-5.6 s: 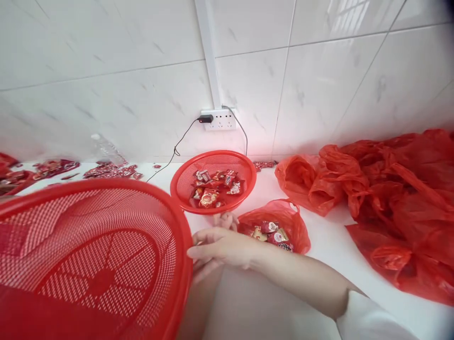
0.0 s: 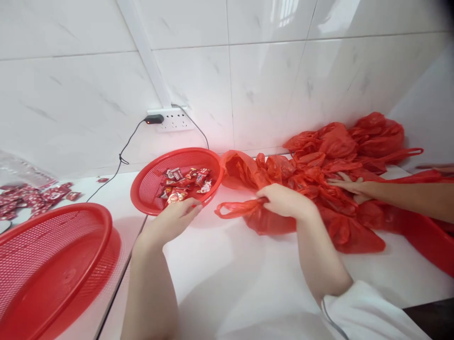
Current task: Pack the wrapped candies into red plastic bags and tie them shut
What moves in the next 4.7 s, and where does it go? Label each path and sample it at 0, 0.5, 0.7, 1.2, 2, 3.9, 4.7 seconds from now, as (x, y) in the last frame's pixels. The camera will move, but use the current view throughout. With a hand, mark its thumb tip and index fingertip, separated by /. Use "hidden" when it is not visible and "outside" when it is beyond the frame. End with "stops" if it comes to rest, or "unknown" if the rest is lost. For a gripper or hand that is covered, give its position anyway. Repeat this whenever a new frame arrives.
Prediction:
red plastic bag: (268, 217) (307, 213) (286, 213) (286, 213) hidden hidden hidden
red plastic bag: (278, 170) (278, 170) (273, 174) (253, 159) (217, 181) (227, 244) (217, 252)
left hand: (200, 207)/(203, 210) (199, 209)/(201, 211) (202, 209)/(203, 213) (211, 196)/(215, 199) (189, 181)/(192, 186) (211, 247)/(216, 236) (206, 263)/(210, 229)
right hand: (270, 205)/(267, 210) (311, 185)/(308, 178) (284, 174)/(277, 172) (273, 159)/(268, 158) (252, 175)/(249, 165) unknown

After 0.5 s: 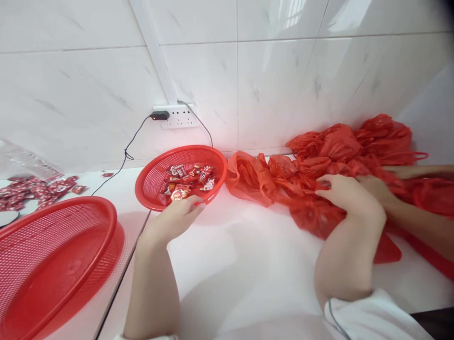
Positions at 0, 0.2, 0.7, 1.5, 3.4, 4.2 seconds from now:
red plastic bag: (314, 213) (295, 213) (295, 213) hidden hidden hidden
red plastic bag: (282, 172) (280, 174) (261, 158) (225, 178) (230, 242) (220, 249)
left hand: (203, 205)/(205, 208) (206, 206)/(207, 210) (216, 194)/(219, 197) (194, 177)/(197, 183) (213, 244)/(219, 234) (208, 259)/(213, 226)
right hand: (317, 186)/(313, 179) (290, 174)/(282, 172) (279, 158)/(274, 157) (257, 174)/(254, 163) unknown

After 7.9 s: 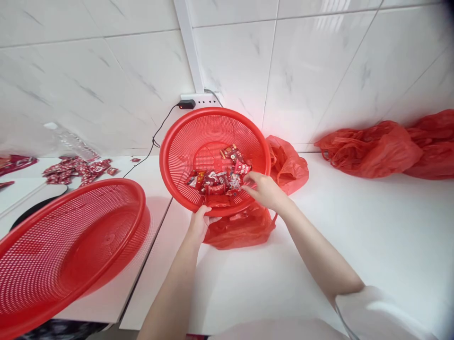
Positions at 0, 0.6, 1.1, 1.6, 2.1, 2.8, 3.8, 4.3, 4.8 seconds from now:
small red plastic basket: (215, 161) (232, 164) (223, 160) (209, 160) (208, 160) (244, 167) (213, 162) (240, 161) (242, 164)
pink candy packet: (242, 169) hidden hidden (240, 185) (237, 209) (228, 247) stops
dark red candy packet: hidden hidden (228, 162) (228, 162) (228, 162) (248, 178) (243, 194) hidden hidden
left hand: (212, 207)/(214, 200) (216, 212)/(217, 204) (210, 209)/(213, 203) (205, 207)/(208, 201) (205, 206)/(210, 200) (221, 216)/(219, 209) (208, 206)/(210, 203) (218, 213)/(215, 205) (218, 212)/(215, 205)
right hand: (244, 188)/(242, 182) (240, 209)/(230, 192) (247, 178)/(242, 180) (242, 196)/(237, 185) (240, 218)/(232, 209) (248, 187)/(252, 176) (246, 202)/(245, 196) (244, 190)/(245, 178) (249, 182)/(245, 184)

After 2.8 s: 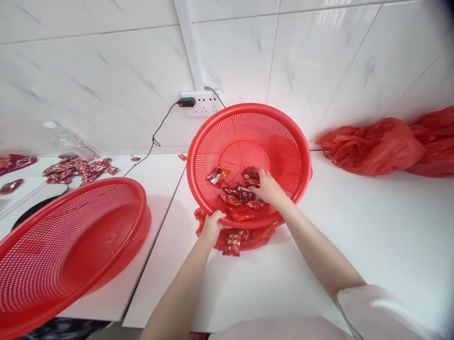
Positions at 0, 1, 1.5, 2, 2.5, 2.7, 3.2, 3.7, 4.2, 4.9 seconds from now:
small red plastic basket: (248, 165) (218, 160) (245, 159) (247, 162) (217, 167) stops
dark red candy packet: (251, 177) (249, 192) hidden hidden hidden hidden hidden hidden hidden hidden
left hand: (225, 214)/(223, 208) (212, 204)/(214, 201) (222, 211)/(219, 203) (222, 210)/(219, 203) (208, 200)/(212, 198) (204, 197)/(210, 195) (208, 229)/(200, 232) (199, 195)/(200, 193) (277, 202)/(277, 192) (268, 196)/(258, 203)
right hand: (252, 185)/(255, 174) (250, 200)/(250, 194) (247, 189)/(248, 176) (253, 180)/(249, 182) (249, 201)/(244, 203) (260, 197)/(256, 191) (285, 215)/(270, 206) (319, 155)/(319, 147) (285, 210)/(277, 186) (267, 208)/(265, 206)

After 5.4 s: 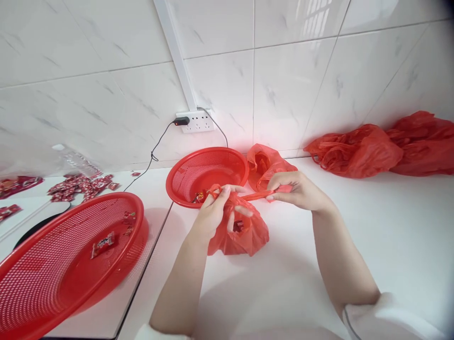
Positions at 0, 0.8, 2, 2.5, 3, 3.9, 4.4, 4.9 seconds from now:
red plastic bag: (240, 230) (242, 230) (263, 216) (286, 225) (444, 199) stops
red plastic bag: hidden hidden hidden hidden hidden (269, 178) (245, 192) (230, 226)
bunch of empty red plastic bags: (270, 165) (270, 165) (270, 165) (270, 165) (270, 165) (300, 177) (292, 186) (293, 179)
left hand: (230, 187)/(243, 191) (230, 207)/(242, 206) (225, 212)/(221, 226) (229, 217)/(212, 226) (231, 216)/(217, 226) (241, 215)/(246, 211) (241, 189)/(245, 184) (223, 186)/(231, 179)
right hand: (268, 201)/(269, 203) (244, 200)/(232, 195) (294, 175)/(293, 174) (307, 219)/(298, 221) (292, 188)/(285, 186) (291, 151)/(293, 157) (249, 201)/(249, 204) (275, 176)/(270, 172)

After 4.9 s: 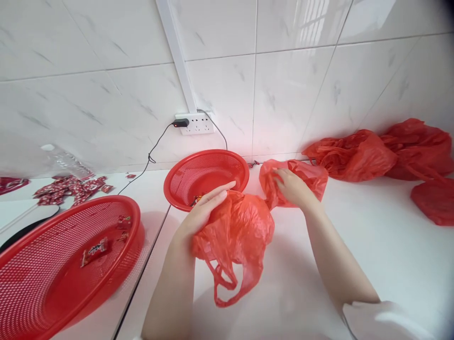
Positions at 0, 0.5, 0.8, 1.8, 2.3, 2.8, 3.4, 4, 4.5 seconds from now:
red plastic bag: (234, 231) (238, 212) (239, 207) (233, 225) (228, 232) (219, 233) (247, 234) (245, 239) (246, 244)
left hand: (226, 190)/(233, 182) (229, 195)/(232, 185) (216, 205)/(219, 205) (218, 198)/(217, 201) (212, 203)/(211, 210) (233, 235)/(240, 232) (235, 240)/(234, 235) (226, 224)/(230, 220) (196, 214)/(196, 213)
right hand: (276, 179)/(271, 175) (262, 192)/(256, 187) (281, 175)/(282, 183) (274, 212)/(262, 212) (254, 222)/(255, 217) (244, 225)/(241, 229) (262, 226)/(259, 217) (262, 234)/(250, 220) (242, 214)/(232, 211)

